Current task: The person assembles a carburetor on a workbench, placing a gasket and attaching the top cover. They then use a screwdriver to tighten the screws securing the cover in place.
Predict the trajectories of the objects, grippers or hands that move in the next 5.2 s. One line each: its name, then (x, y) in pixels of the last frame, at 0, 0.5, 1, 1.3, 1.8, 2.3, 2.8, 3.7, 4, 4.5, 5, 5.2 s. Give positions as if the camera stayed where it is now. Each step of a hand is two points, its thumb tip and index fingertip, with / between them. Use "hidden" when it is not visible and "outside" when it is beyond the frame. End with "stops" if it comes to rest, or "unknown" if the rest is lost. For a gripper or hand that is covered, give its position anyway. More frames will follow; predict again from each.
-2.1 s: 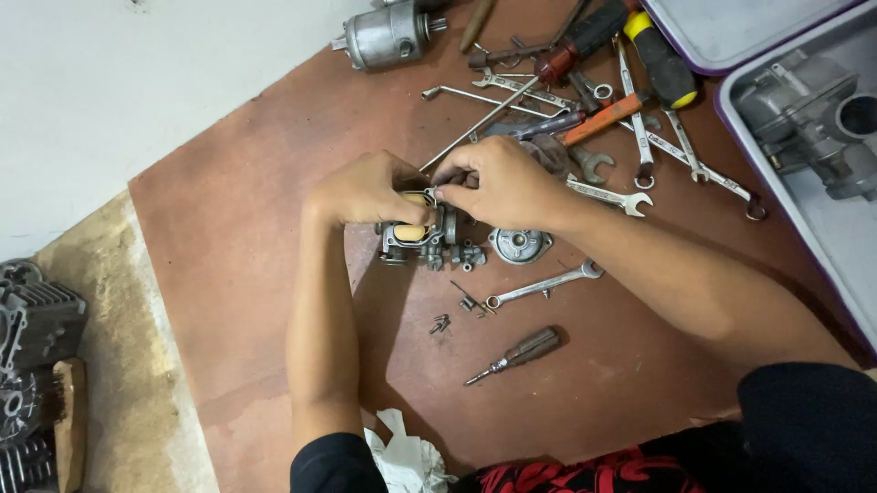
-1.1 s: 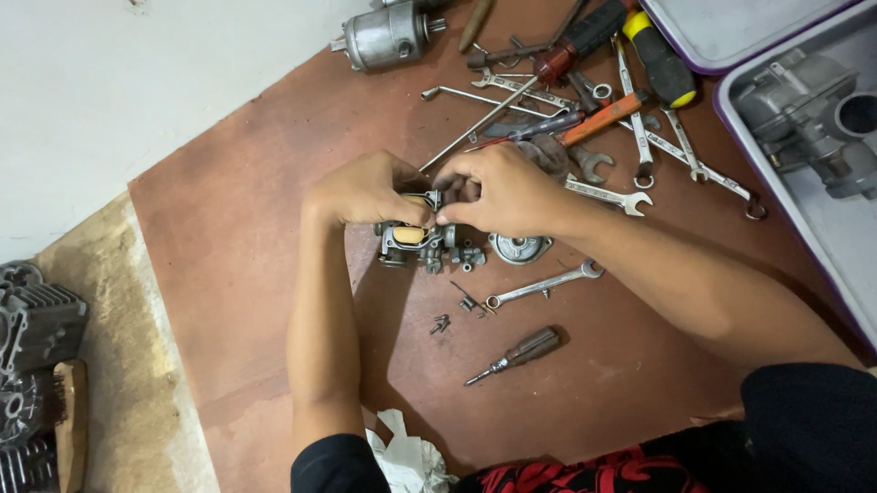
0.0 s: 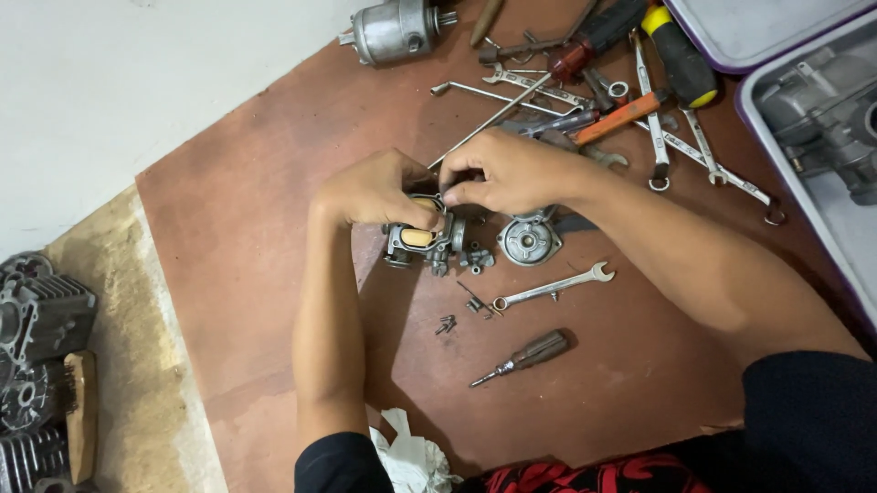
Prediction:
left hand: (433, 230)/(427, 212) (436, 224)/(435, 204) (436, 223)/(437, 197) (437, 219)/(435, 198) (442, 211)/(435, 195) (437, 224)/(437, 197) (436, 222)/(436, 196) (431, 140)/(427, 181) (428, 138)/(425, 177) (424, 173)/(420, 199) (421, 199)/(437, 200) (422, 181)/(439, 192)
right hand: (449, 203)/(453, 205) (455, 247)/(456, 200) (445, 236)/(447, 196) (447, 243)/(448, 199) (452, 234)/(446, 197) (454, 232)/(446, 198) (454, 228)/(447, 201) (460, 225)/(461, 192) (466, 256)/(456, 188) (466, 250)/(452, 182) (470, 251)/(435, 191) (471, 249)/(443, 193)

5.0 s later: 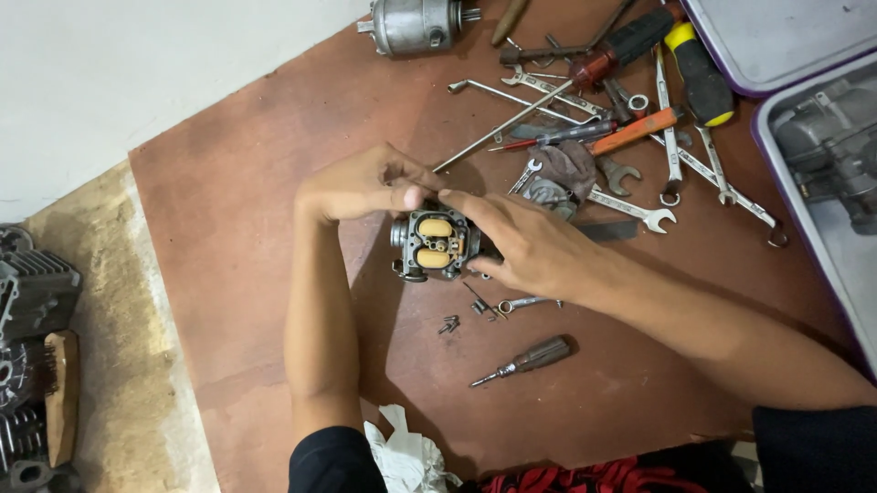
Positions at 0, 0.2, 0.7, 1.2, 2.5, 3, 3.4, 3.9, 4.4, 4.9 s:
gray metal float bowl cover: (551, 197) (551, 197) (551, 197) (551, 197) (544, 219) (540, 196) (539, 207) (528, 208) (522, 207) (478, 214)
left hand: (430, 200)/(442, 198) (432, 181)/(444, 190) (438, 145)/(438, 182) (445, 152)/(439, 182) (434, 156)/(439, 178) (444, 145)/(437, 172) (443, 144)/(438, 172) (432, 133)/(436, 160) (435, 131)/(439, 161) (436, 124)/(440, 157)
right hand: (473, 253)/(442, 190) (474, 251)/(449, 192) (468, 261)/(451, 185) (438, 257)/(446, 177) (567, 244)/(532, 195) (559, 226)/(540, 167) (586, 215)/(546, 154) (572, 227)/(535, 157) (561, 230)/(526, 156) (500, 247)/(480, 179)

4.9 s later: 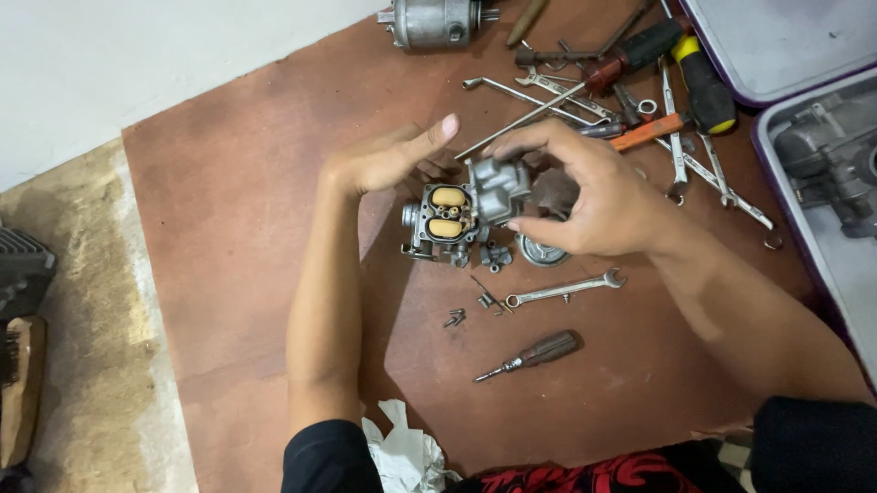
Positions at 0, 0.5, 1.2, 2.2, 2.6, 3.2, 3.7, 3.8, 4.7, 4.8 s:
gray metal float bowl cover: (500, 189) (463, 198) (456, 202) (453, 205) (446, 208) stops
left hand: (450, 111)/(445, 149) (460, 113)/(449, 152) (456, 110)/(450, 155) (460, 119)/(451, 162) (464, 120)/(457, 165) (457, 116)/(452, 159) (459, 122)/(449, 163) (462, 130)/(449, 169) (463, 127)/(451, 160) (450, 145)/(440, 167)
right hand: (515, 227)/(502, 157) (485, 235)/(461, 161) (478, 234)/(452, 164) (474, 238)/(446, 168) (468, 240)/(443, 172) (465, 247)/(440, 178) (462, 244)/(443, 179) (463, 242)/(446, 179) (482, 250)/(493, 204) (480, 250)/(495, 207)

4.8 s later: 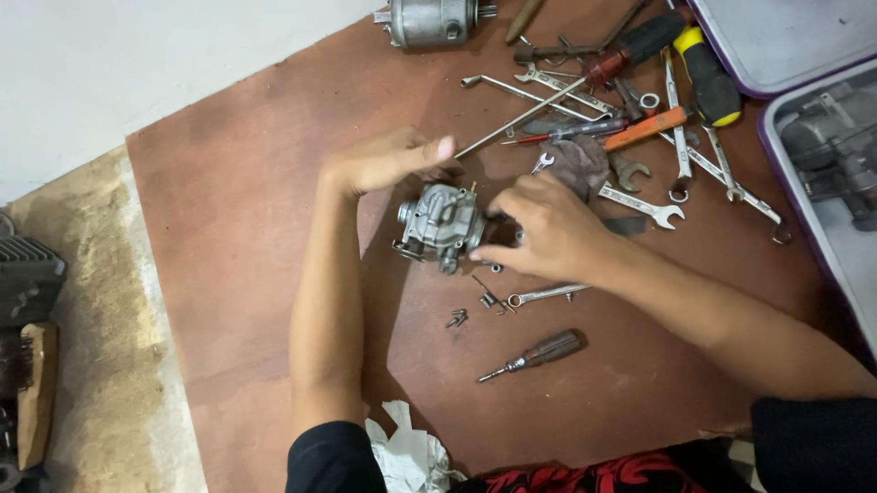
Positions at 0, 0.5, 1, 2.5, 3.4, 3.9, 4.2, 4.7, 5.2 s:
metal carburetor body with yellow floats: (438, 231) (438, 235) (437, 234) (443, 244) (441, 254) (433, 240) (430, 238) (425, 248) (437, 256)
gray metal float bowl cover: (444, 214) (445, 226) (444, 225) (449, 225) (429, 215) (406, 190) (406, 189) (411, 211) (427, 230)
left hand: (447, 148)/(439, 169) (448, 202)/(460, 168) (447, 204)/(461, 170) (402, 166)/(419, 177) (336, 204)/(397, 181) (314, 203)/(391, 178) (319, 208)/(389, 180) (414, 259)/(406, 197) (420, 280)/(415, 198)
right hand: (480, 252)/(494, 209) (471, 263)/(490, 225) (470, 262)/(490, 222) (467, 242)/(445, 220) (466, 233)/(399, 192) (448, 221)/(389, 166) (446, 220)/(389, 162) (438, 262)/(401, 175) (462, 218)/(425, 208)

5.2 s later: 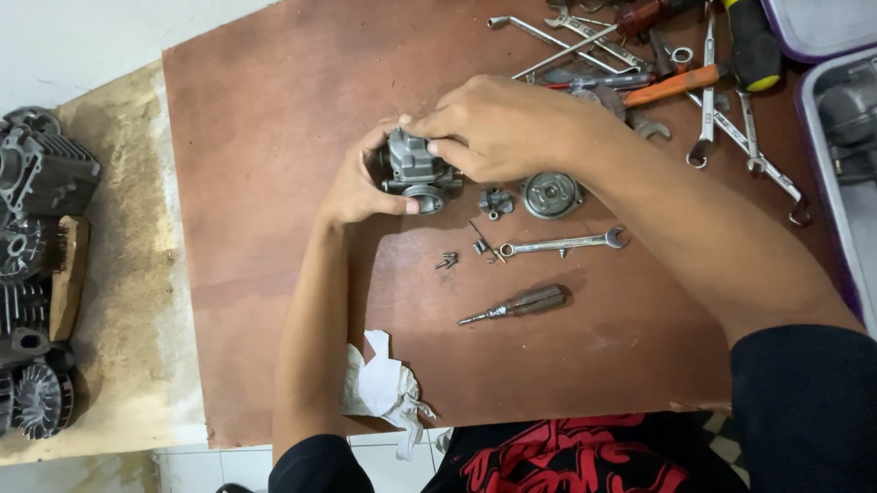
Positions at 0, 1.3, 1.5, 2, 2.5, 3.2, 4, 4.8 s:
metal carburetor body with yellow floats: (419, 179) (416, 164) (417, 161) (418, 170) (417, 198) (422, 204) stops
gray metal float bowl cover: (412, 152) (414, 122) (415, 120) (417, 131) (411, 183) (414, 194) (420, 207) (424, 210)
left hand: (412, 209)/(415, 123) (412, 172)/(403, 116) (414, 166)/(405, 110) (410, 175)/(405, 115) (383, 207)/(414, 140) (405, 220)/(422, 163) (402, 233)/(418, 165) (408, 231)/(418, 168)
right hand: (448, 142)/(414, 129) (443, 99)/(413, 88) (444, 97)/(416, 85) (447, 109)/(418, 93) (423, 198)/(410, 184) (460, 151)/(451, 152) (451, 186)/(466, 200) (474, 174)/(478, 186)

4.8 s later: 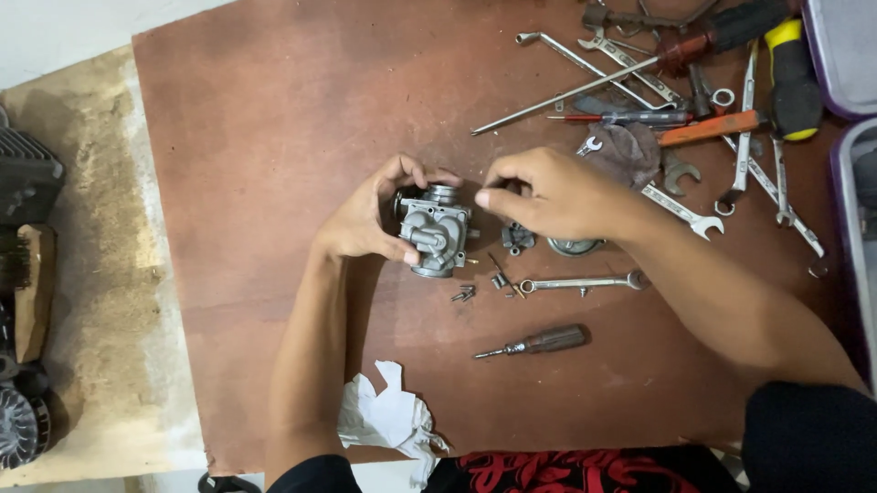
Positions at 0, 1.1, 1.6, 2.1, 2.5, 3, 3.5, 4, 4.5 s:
metal carburetor body with yellow floats: (437, 233) (450, 225) (460, 188) (460, 171) (459, 168) (458, 166) (452, 169) (454, 175) (451, 167)
gray metal float bowl cover: (433, 240) (452, 262) (463, 236) (462, 218) (463, 216) (466, 212) (469, 214) (477, 214) (478, 204)
left hand: (417, 268)/(423, 185) (446, 302)/(445, 197) (439, 248)/(459, 142) (443, 231)/(416, 110) (450, 247)/(427, 119) (463, 232)/(431, 138) (467, 231)/(427, 148) (473, 239)/(423, 157) (471, 223)/(415, 151)
right hand: (490, 196)/(492, 206) (474, 293)/(453, 146) (485, 241)/(462, 132) (483, 226)/(464, 123) (485, 227)/(461, 137) (490, 224)/(458, 133) (495, 224)/(447, 133) (504, 220)/(446, 141) (522, 195)/(499, 157)

